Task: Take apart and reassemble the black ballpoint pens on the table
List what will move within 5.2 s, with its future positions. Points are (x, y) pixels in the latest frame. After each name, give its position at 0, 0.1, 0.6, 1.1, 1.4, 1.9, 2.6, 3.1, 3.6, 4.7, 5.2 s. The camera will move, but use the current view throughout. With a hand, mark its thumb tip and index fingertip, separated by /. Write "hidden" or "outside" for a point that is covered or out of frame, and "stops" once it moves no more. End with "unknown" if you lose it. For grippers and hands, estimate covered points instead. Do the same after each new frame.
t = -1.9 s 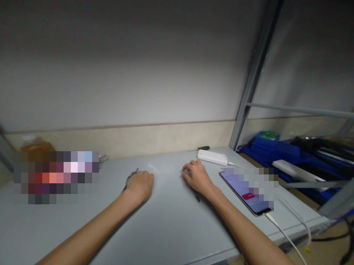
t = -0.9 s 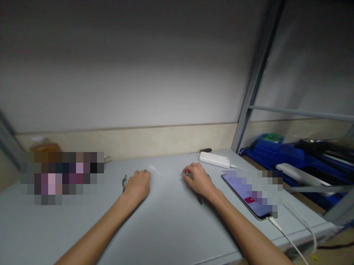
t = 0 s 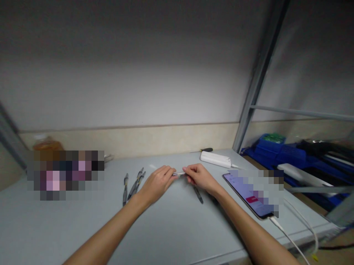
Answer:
black ballpoint pen: (177, 174) (177, 171) (177, 173) (175, 172) (174, 174) (174, 172) (175, 170) (175, 167) (173, 161) (175, 166) (175, 171)
left hand: (176, 177)/(176, 174) (172, 175)/(171, 172) (167, 173)/(167, 180) (165, 172)/(165, 179) (165, 173)/(165, 180) (164, 172)/(163, 179) (165, 171)/(164, 172) (159, 165)/(159, 177) (153, 162)/(152, 174) (159, 166)/(157, 178) (163, 172)/(163, 176)
right hand: (182, 167)/(189, 180) (184, 164)/(189, 177) (182, 173)/(182, 175) (181, 173)/(182, 176) (182, 171)/(184, 179) (182, 174)/(182, 171) (185, 168)/(185, 166) (187, 166)/(186, 163) (196, 156)/(195, 154) (189, 163)/(188, 161) (186, 163)/(188, 174)

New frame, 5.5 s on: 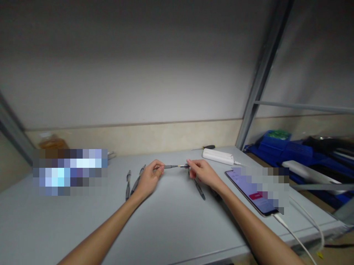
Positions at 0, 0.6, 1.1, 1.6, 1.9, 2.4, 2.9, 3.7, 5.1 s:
black ballpoint pen: (175, 166) (175, 165) (176, 166) (176, 168) (176, 168) (177, 167) (176, 166) (178, 166) (208, 166)
left hand: (164, 167)/(164, 169) (164, 166)/(164, 168) (165, 166)/(163, 170) (165, 168)/(164, 170) (165, 167)/(163, 171) (166, 169)/(164, 170) (165, 167)/(164, 169) (165, 169)/(167, 172) (153, 173)/(148, 169)
right hand: (186, 161)/(186, 172) (185, 163)/(184, 165) (185, 166)/(184, 164) (186, 163)/(187, 172) (185, 167)/(185, 170) (186, 161)/(189, 172) (187, 162)/(187, 165) (189, 160)/(192, 168) (204, 147)/(204, 147)

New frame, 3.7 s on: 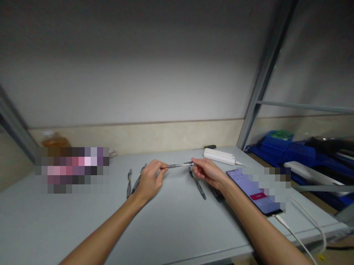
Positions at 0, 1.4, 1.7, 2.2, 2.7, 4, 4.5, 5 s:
black ballpoint pen: (179, 165) (209, 166) (209, 166) (210, 167) (210, 171) (198, 167) hidden hidden
left hand: (166, 169)/(168, 171) (154, 172)/(149, 168) (146, 176)/(150, 169) (147, 175)/(151, 169) stops
right hand: (190, 159)/(193, 168) (205, 147)/(206, 146) (205, 147)/(207, 145) (206, 146)/(208, 144) (205, 147)/(206, 147) (195, 162)/(191, 157) (191, 173)/(194, 166) (194, 175)/(194, 169)

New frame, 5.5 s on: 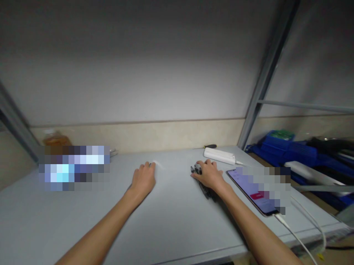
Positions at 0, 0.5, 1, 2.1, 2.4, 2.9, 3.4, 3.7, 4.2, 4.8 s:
black ballpoint pen: hidden hidden hidden (179, 177) (179, 172) (177, 169) (177, 169) (177, 167) stops
left hand: (149, 173)/(153, 168) (148, 173)/(153, 169) (149, 174)/(154, 169) (177, 180)/(183, 178) (176, 177)/(178, 173) (168, 170)/(171, 170) (165, 169)/(166, 176) (166, 166)/(168, 169) stops
right hand: (193, 174)/(197, 165) (196, 173)/(195, 166) (196, 178)/(193, 165) (181, 175)/(181, 179) (183, 172)/(183, 174) (186, 172)/(185, 177) (185, 171)/(182, 174) (187, 167)/(181, 166) (188, 165)/(187, 162) (186, 162)/(185, 164)

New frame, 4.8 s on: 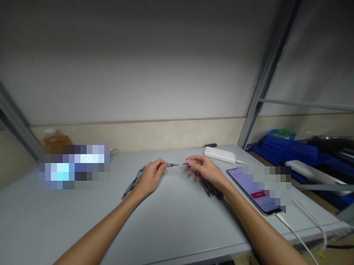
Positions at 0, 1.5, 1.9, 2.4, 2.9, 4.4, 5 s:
black ballpoint pen: (178, 165) (177, 158) (174, 155) (176, 157) (175, 156) (178, 161) (180, 163)
left hand: (165, 165)/(167, 169) (158, 156)/(157, 166) (154, 155)/(153, 165) (155, 156)/(154, 166) (154, 156)/(153, 166) (162, 160)/(161, 169) (165, 164)/(165, 164)
right hand: (186, 161)/(185, 163) (191, 160)/(191, 155) (194, 155)/(194, 153) (192, 157)/(192, 155) (194, 157)/(194, 154) (190, 163)/(188, 160) (188, 161)/(187, 163)

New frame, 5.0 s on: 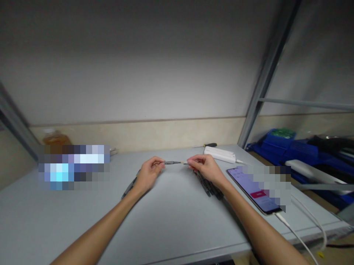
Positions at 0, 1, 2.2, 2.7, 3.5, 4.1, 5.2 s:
black ballpoint pen: (180, 163) (180, 161) (180, 162) (178, 163) (180, 161) (180, 162) (196, 165)
left hand: (165, 164)/(164, 163) (165, 163)/(163, 163) (166, 164)/(163, 163) (164, 162)/(163, 163) (168, 163)/(167, 172) (167, 167)/(168, 171) (172, 170)/(170, 177)
right hand: (188, 161)/(187, 162) (189, 160)/(189, 161) (189, 157)/(189, 167) (187, 161)/(188, 170) (189, 156)/(191, 164) (191, 156)/(192, 166) (198, 149)/(199, 142)

